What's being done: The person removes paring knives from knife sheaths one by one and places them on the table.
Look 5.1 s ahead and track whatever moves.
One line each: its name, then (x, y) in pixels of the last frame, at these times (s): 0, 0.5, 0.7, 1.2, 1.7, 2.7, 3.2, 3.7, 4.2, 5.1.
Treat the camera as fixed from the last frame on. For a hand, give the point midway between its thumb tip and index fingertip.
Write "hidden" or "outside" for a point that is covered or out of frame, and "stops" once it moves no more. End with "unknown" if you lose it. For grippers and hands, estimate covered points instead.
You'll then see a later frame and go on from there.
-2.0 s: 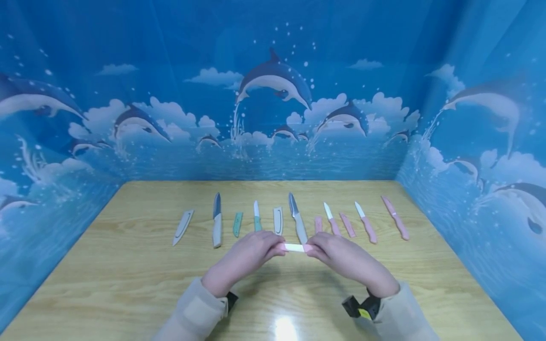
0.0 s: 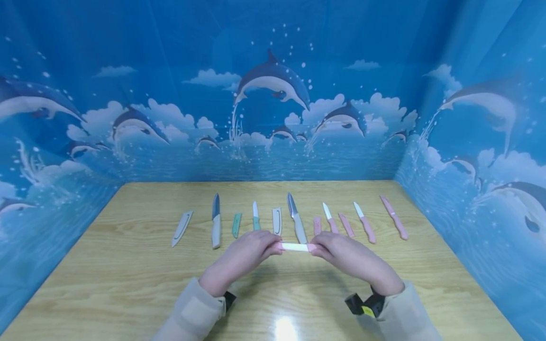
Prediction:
pink paring knife with white blade: (308, 247) (309, 247) (315, 244) (322, 233) (328, 236) (331, 268) (329, 269) (330, 269) (330, 269) (334, 275)
pink knife sheath: (278, 246) (276, 246) (274, 242) (271, 239) (286, 260) (309, 291) stops
left hand: (282, 249) (281, 248) (277, 245) (275, 240) (289, 263) (309, 295) stops
right hand: (310, 251) (314, 252) (319, 248) (323, 238) (330, 239) (333, 274) (332, 276) (332, 275) (332, 273) (365, 205)

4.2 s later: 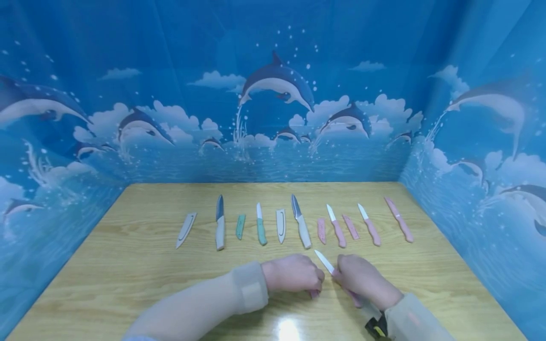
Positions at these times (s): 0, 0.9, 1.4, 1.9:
right hand: (336, 275) (370, 207) (395, 202) (409, 205)

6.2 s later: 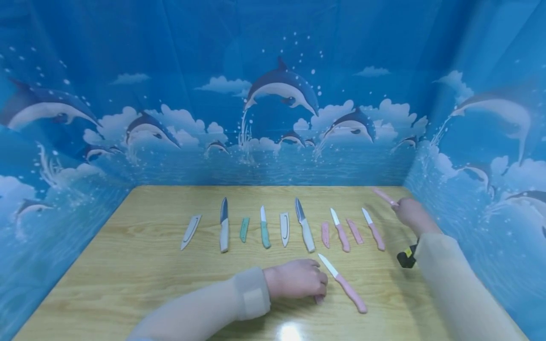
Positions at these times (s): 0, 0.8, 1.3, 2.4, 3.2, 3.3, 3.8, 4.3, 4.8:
pink knife sheath: (318, 298) (314, 284) stops
pink paring knife with white blade: hidden (363, 211) (353, 222) (343, 239) stops
pink knife sheath: hidden (347, 200) (335, 213) (331, 235) (329, 238) stops
left hand: (318, 302) (324, 250) (326, 241) (331, 241) (330, 242) (330, 242) (329, 241) (327, 244) (327, 245)

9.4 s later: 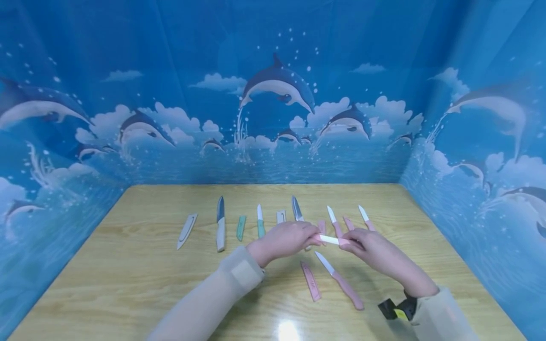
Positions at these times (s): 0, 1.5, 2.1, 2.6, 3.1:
pink paring knife with white blade: (340, 242) (348, 244) (369, 239) (377, 242) hidden
pink knife sheath: (317, 237) (314, 236) (311, 237) (328, 247) hidden
left hand: (318, 244) (315, 242) (314, 239) (331, 249) unknown
right hand: (339, 247) (347, 247) (366, 242) (375, 244) unknown

